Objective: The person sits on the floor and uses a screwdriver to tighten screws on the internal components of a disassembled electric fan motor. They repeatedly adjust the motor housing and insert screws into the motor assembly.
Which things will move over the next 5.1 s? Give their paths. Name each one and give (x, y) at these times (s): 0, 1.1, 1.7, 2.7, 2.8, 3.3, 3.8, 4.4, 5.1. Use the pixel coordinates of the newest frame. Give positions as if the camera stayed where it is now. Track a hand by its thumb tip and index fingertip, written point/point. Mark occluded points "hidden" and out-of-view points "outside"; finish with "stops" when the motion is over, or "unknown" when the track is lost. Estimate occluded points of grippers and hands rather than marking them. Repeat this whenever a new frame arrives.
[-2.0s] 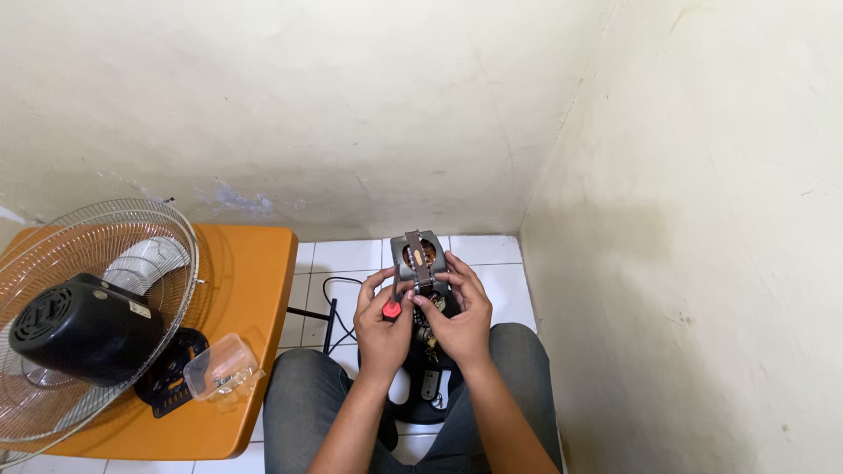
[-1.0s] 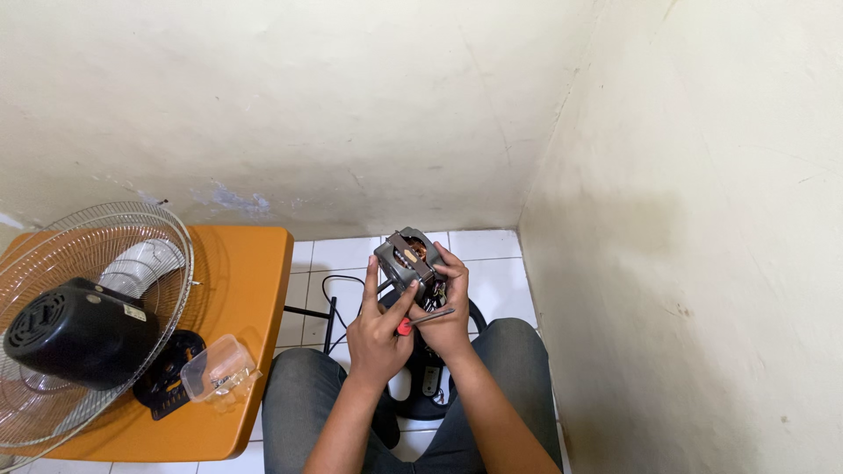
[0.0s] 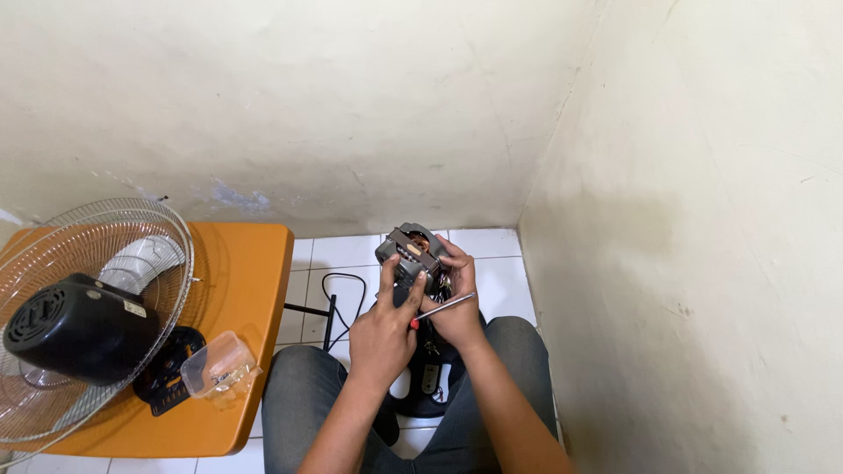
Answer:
red and black screwdriver: (415, 323) (401, 286) (420, 283) (389, 333) (389, 333) (378, 329) (380, 326) (372, 322) (368, 318)
left hand: (405, 322)/(425, 276) (418, 286)/(413, 258) (414, 287)/(433, 262) (394, 345)/(380, 326) (388, 350)/(381, 330) (382, 344)/(373, 322) (383, 340)/(374, 316) (340, 337)/(344, 337) (333, 340)/(333, 330)

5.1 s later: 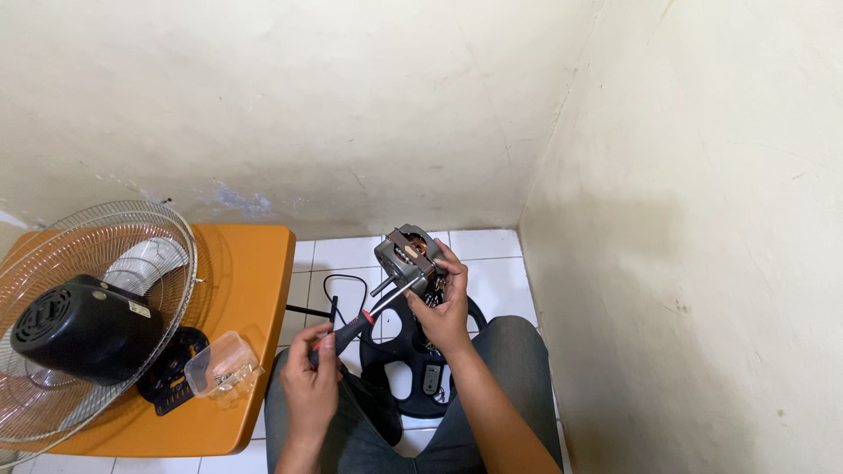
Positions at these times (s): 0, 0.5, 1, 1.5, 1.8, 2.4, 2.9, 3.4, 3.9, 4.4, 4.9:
left hand: (330, 339)/(331, 330) (331, 345)/(302, 320) (323, 339)/(334, 328) (333, 336)/(331, 326) (330, 344)/(345, 330) (336, 346)/(319, 326) (341, 341)/(346, 326) (348, 333)/(361, 334) (368, 344)/(360, 321) (367, 346)/(358, 319) (370, 350)/(358, 331)

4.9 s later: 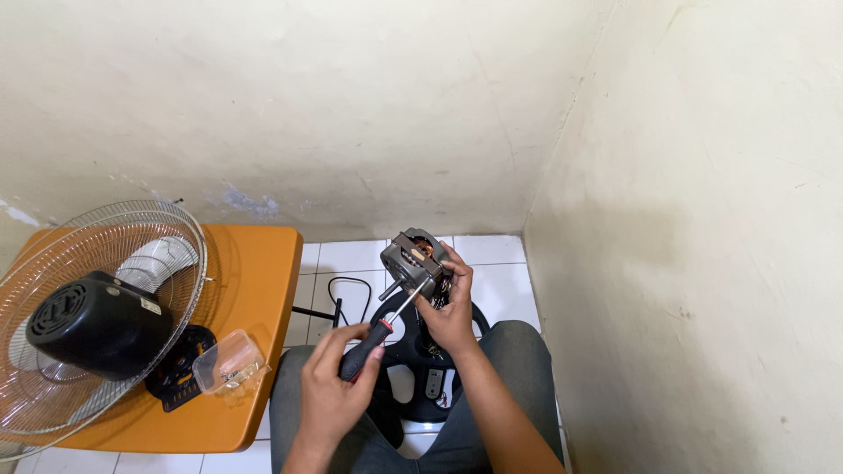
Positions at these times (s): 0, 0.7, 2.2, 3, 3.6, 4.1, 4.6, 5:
left hand: (377, 348)/(366, 330) (364, 343)/(363, 340) (373, 336)/(372, 317) (383, 332)/(377, 312) (383, 338)/(383, 307) (376, 338)/(386, 319) (387, 334)/(385, 306) (386, 344)/(388, 306)

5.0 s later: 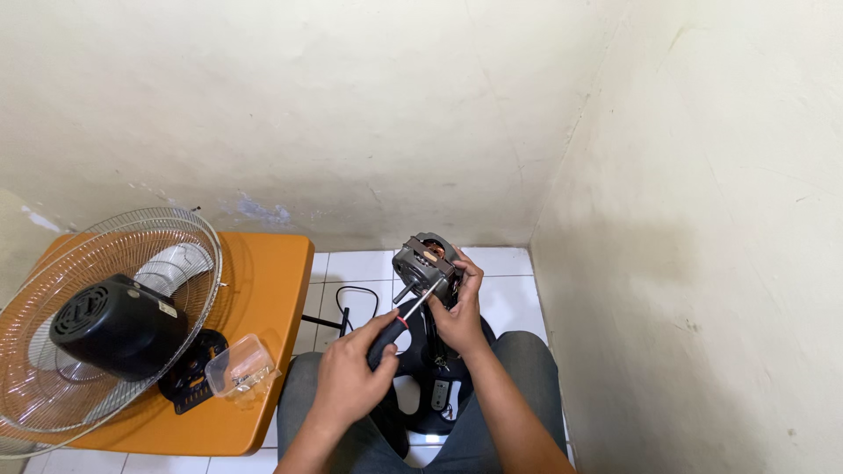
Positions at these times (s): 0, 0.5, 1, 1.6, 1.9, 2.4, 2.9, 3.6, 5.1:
left hand: (392, 345)/(395, 308) (374, 333)/(384, 326) (390, 348)/(379, 323) (392, 337)/(382, 326) (395, 340)/(385, 320) (383, 342)/(390, 330) (393, 348)/(393, 322) (392, 338)/(411, 303) (398, 339)/(394, 316)

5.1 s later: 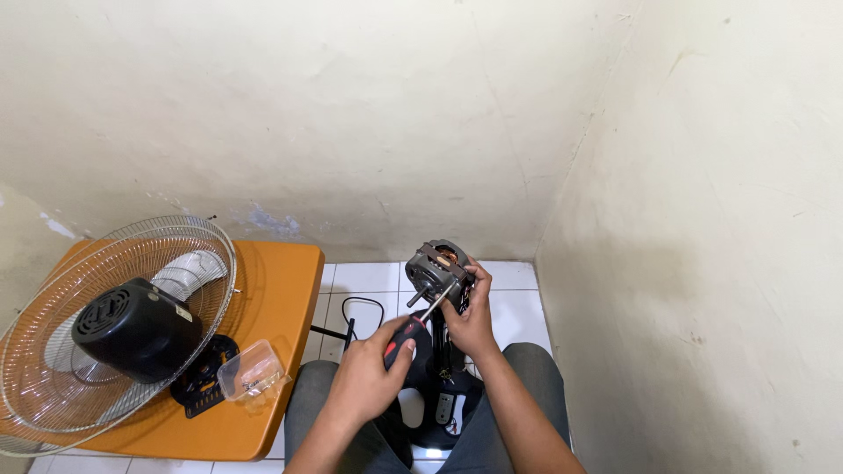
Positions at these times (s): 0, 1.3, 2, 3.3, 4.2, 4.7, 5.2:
left hand: (411, 343)/(406, 321) (410, 348)/(415, 322) (412, 356)/(432, 313) (401, 338)/(404, 311) (391, 348)/(385, 340) (388, 342)/(386, 338) (392, 347)/(393, 334)

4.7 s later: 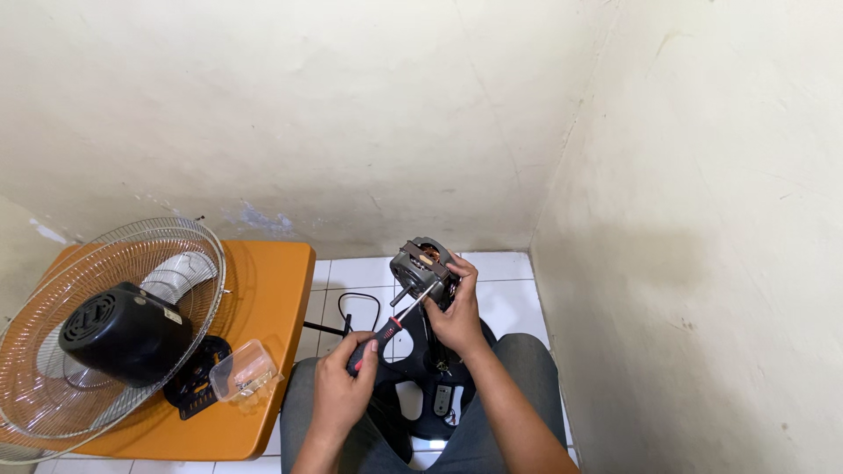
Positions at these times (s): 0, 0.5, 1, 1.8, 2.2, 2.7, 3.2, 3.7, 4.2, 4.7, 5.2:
red and black screwdriver: (394, 323) (396, 322) (397, 316) (395, 320) (402, 318) (395, 319) (406, 327) (413, 312) (420, 335) (413, 327) (412, 324)
left hand: (375, 340)/(373, 336) (379, 345)/(380, 332) (386, 342)/(379, 318) (377, 335)/(388, 316) (394, 337)/(393, 314) (387, 345)/(399, 311) (404, 343)/(414, 305) (391, 348)/(416, 302) (418, 369)/(414, 321) (395, 347)/(405, 334) (406, 349)/(401, 330)
right hand: (424, 295)/(450, 264) (425, 296)/(449, 266) (427, 293)/(452, 264) (427, 296)/(455, 265) (428, 295)/(455, 264) (428, 295)/(455, 262) (426, 296)/(452, 264) (430, 294)/(456, 263) (422, 295)/(455, 261) (415, 301)/(443, 239) (418, 295)/(447, 244)

